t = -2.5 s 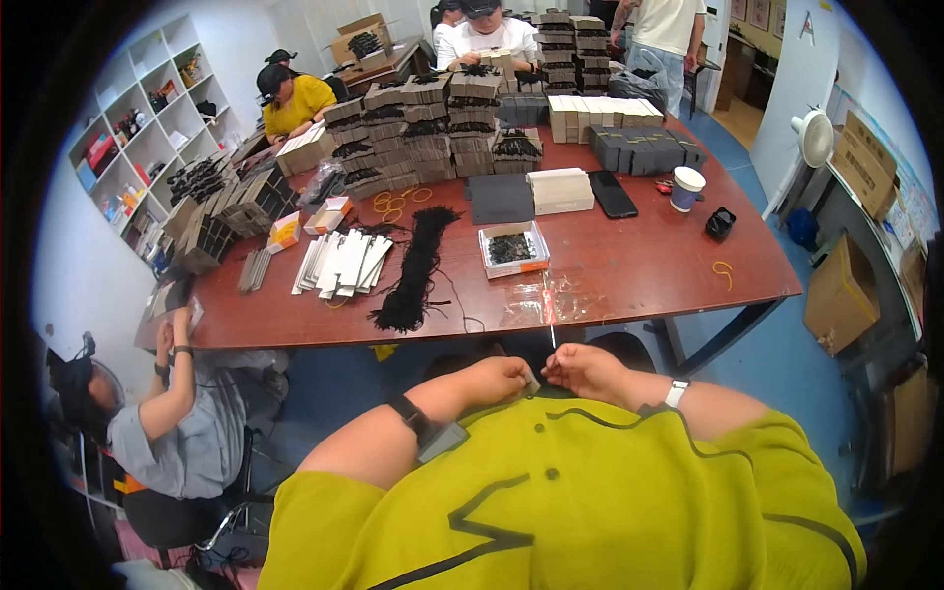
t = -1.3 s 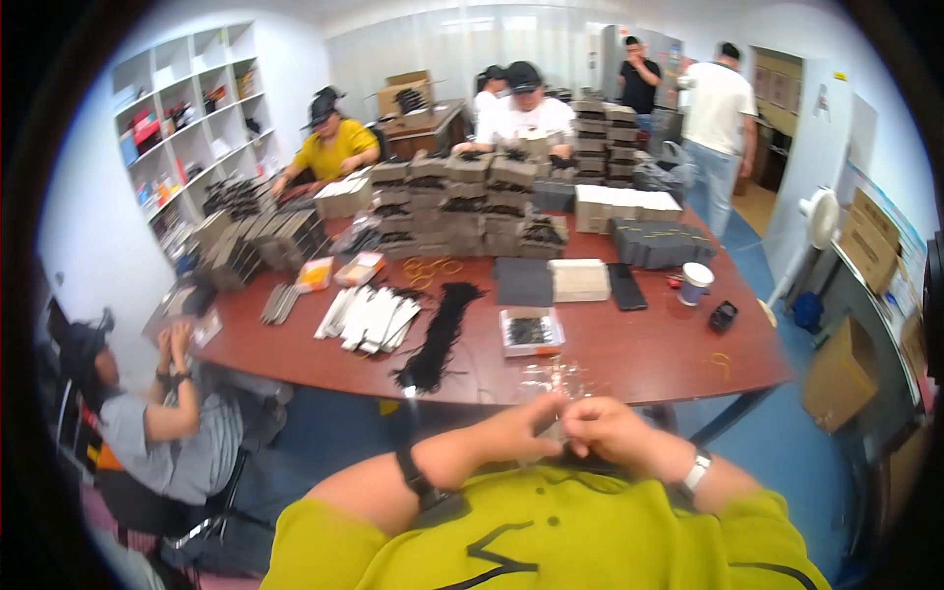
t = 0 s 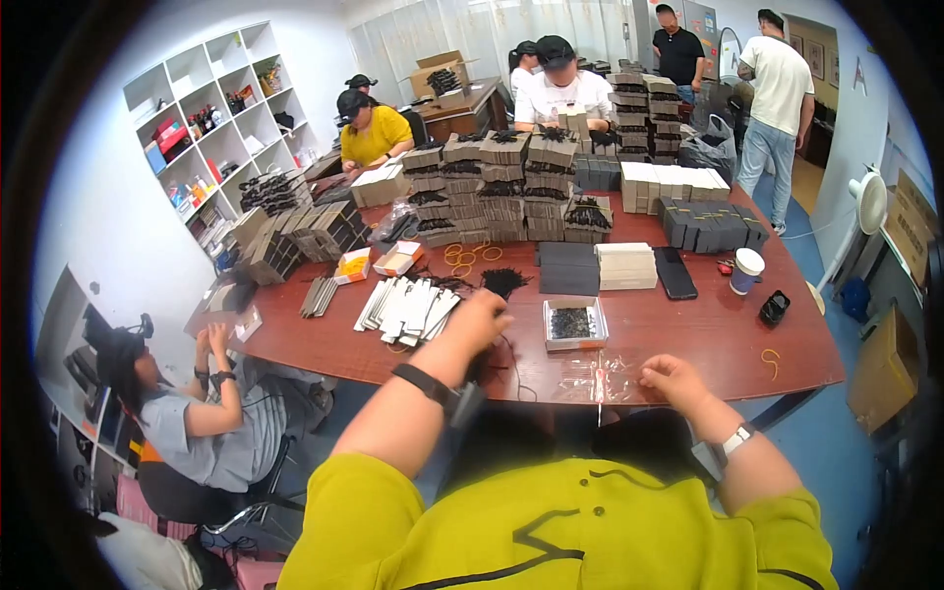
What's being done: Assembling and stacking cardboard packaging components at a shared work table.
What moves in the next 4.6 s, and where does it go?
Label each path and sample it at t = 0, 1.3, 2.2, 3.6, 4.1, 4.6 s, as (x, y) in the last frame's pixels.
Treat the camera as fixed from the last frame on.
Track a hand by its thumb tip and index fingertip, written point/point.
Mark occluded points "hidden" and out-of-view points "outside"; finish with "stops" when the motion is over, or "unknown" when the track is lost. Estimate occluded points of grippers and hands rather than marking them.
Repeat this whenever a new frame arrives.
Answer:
beige tag card: hidden (624, 265) (581, 381) (605, 426) (607, 421) (592, 416)
left hand: (508, 320)/(502, 309) (536, 292)/(532, 287) (565, 372)/(569, 370) (594, 420)/(595, 414) (596, 413)/(596, 404) (528, 373)/(526, 368)
right hand: (646, 368)/(643, 370) (644, 278)/(648, 278) (612, 388)/(611, 367) (613, 443)/(618, 420) (613, 440)/(620, 413) (641, 388)/(645, 381)

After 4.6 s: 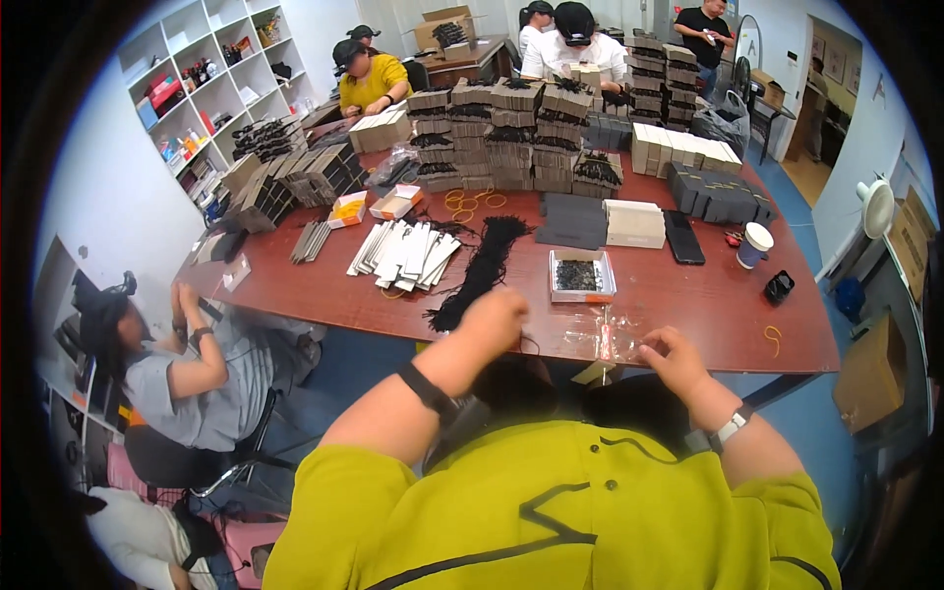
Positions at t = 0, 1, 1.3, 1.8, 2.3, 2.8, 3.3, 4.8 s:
single black string: (528, 341) (558, 254) (563, 261) (559, 283) (579, 286) (585, 291) (590, 288) hidden
small black safety pin: hidden (590, 263) (589, 266) (572, 286) (587, 286) (590, 284) (592, 282) hidden
left hand: (530, 323)/(528, 319) (550, 266)/(548, 264) (555, 271)/(554, 270) (551, 291)/(549, 289) (581, 300)/(571, 270) (582, 295)/(581, 291) (589, 293)/(590, 285) (572, 332)/(584, 314)
right hand: (645, 348)/(649, 342) (593, 295)/(591, 293) (586, 292)/(586, 291) (577, 290)/(579, 286) (589, 293)/(590, 284) (592, 300)/(594, 288) (595, 290)/(586, 290) (575, 321)/(574, 322)

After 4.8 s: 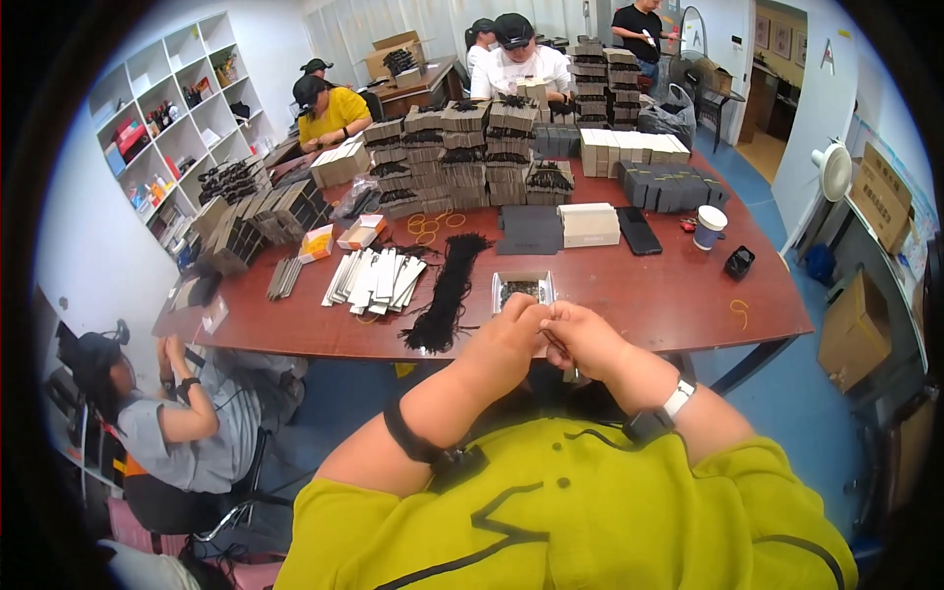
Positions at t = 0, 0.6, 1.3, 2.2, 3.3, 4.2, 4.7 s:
left hand: (537, 332)/(545, 314) (507, 334)/(507, 322) (535, 342)/(537, 332) (510, 333)/(514, 327) (517, 339)/(527, 333) (513, 312)/(508, 310) (514, 320)/(509, 316)
right hand: (540, 323)/(539, 324) (557, 313)/(559, 314) (543, 340)/(543, 341) (534, 333)/(532, 340) (533, 337)/(536, 336) (530, 312)/(528, 304) (535, 312)/(535, 309)

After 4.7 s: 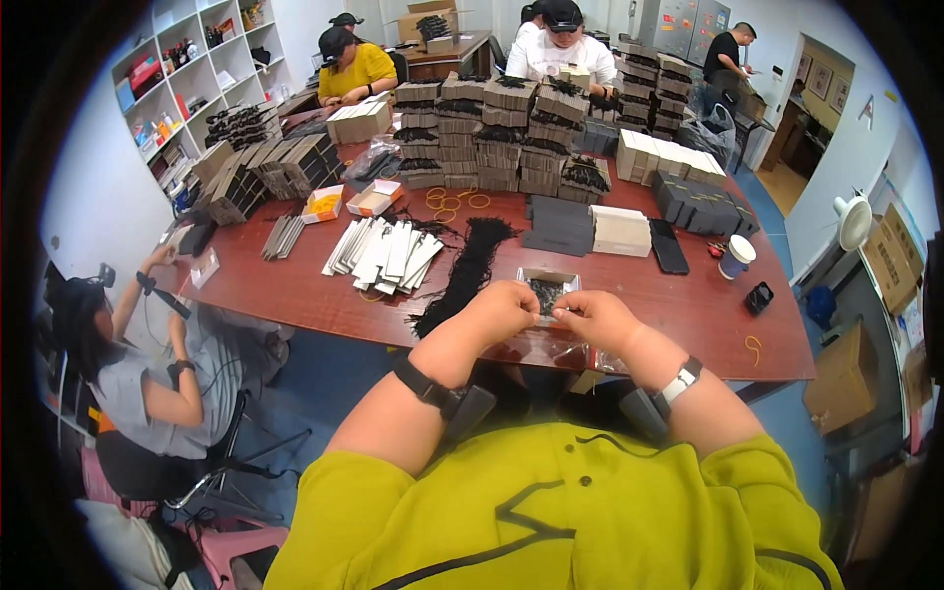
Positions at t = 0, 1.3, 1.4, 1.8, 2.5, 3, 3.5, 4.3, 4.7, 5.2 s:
single black string: (546, 311) (567, 309) (574, 298) (581, 290) (585, 306) (610, 341) (595, 314) (604, 314) (601, 317) (581, 314)
small black safety pin: hidden hidden hidden hidden (593, 306) (597, 308) (601, 311) (610, 313) (603, 315) (595, 317)
left hand: (533, 321)/(528, 316) (563, 316)/(560, 319) (566, 295)/(570, 297) (581, 299)/(580, 296) (585, 313)/(586, 305) (595, 347)/(605, 340) (594, 324)/(590, 320) (602, 325)/(599, 313) (595, 325)/(595, 314) (569, 317)/(567, 313)
right hand: (557, 317)/(557, 312) (574, 318)/(578, 313) (581, 312)/(581, 305) (593, 291)/(583, 295) (601, 311)/(604, 308) (611, 354)/(611, 343) (608, 329)/(608, 321) (615, 309)/(605, 312) (607, 316)/(598, 317) (602, 319)/(603, 314)

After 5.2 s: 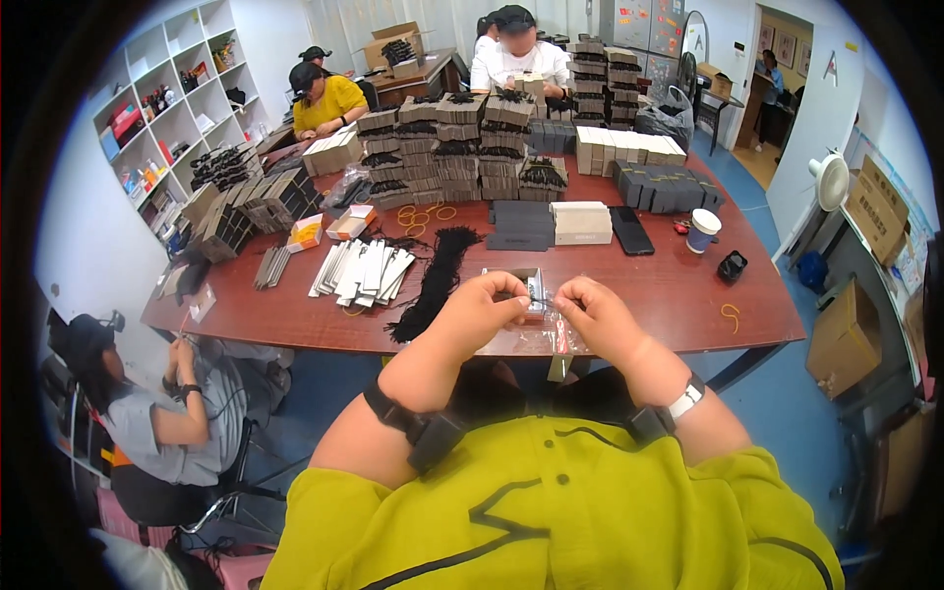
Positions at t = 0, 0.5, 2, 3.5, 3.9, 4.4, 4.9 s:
beige tag card: (561, 367) (561, 367) (560, 371) (546, 406) (543, 388) stops
single black string: (537, 301) (531, 316) (513, 385) hidden hidden hidden hidden
left hand: (525, 305)/(523, 302) (509, 320)/(510, 322) (505, 379)/(505, 375) (538, 413)/(538, 411) (533, 384)/(539, 377) (549, 380)/(559, 370) (562, 396)/(556, 342)
right hand: (558, 304)/(560, 299) (558, 329)/(558, 323) (574, 363)/(578, 355) (566, 380)/(563, 388) (556, 378)/(537, 363) (551, 391)/(534, 380) (565, 374)/(558, 393)

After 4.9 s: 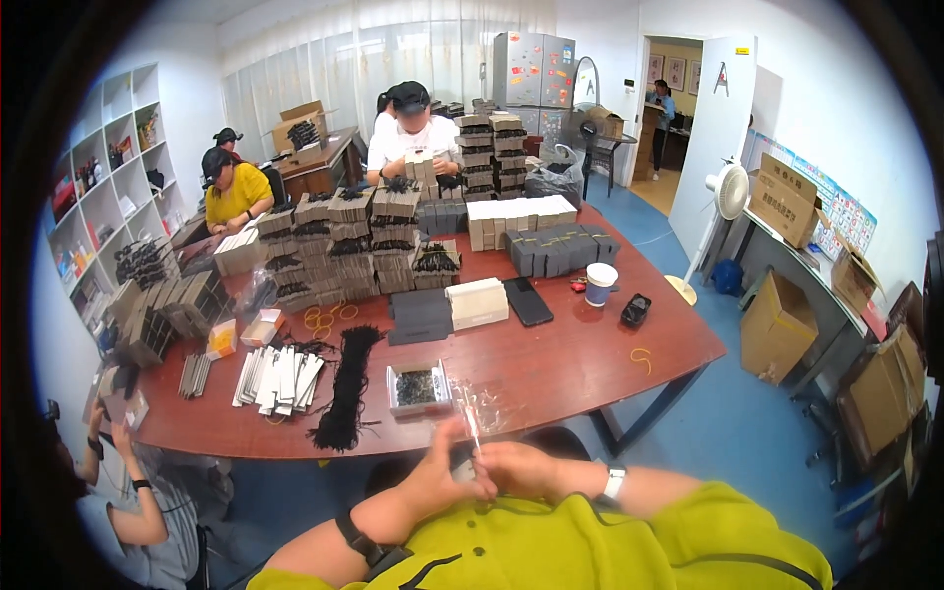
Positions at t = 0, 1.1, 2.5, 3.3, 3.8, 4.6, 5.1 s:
beige tag card: (465, 471) (475, 437) hidden hidden hidden hidden hidden
stack of cardboard hang tags: hidden hidden (308, 375) (286, 351) (329, 373) (452, 469) (459, 480)
left hand: (482, 475)/(465, 428) (472, 461)/(464, 435) (318, 397)/(292, 381) (298, 366)/(282, 369) (333, 369)/(343, 372) (438, 406)/(452, 396) (429, 428)/(429, 436)
right hand: (480, 455)/(477, 474) (541, 376)/(541, 381) (520, 387)/(518, 390) (519, 386)/(518, 390) (514, 388)/(512, 391) (450, 447)/(433, 459) (434, 476)/(442, 479)

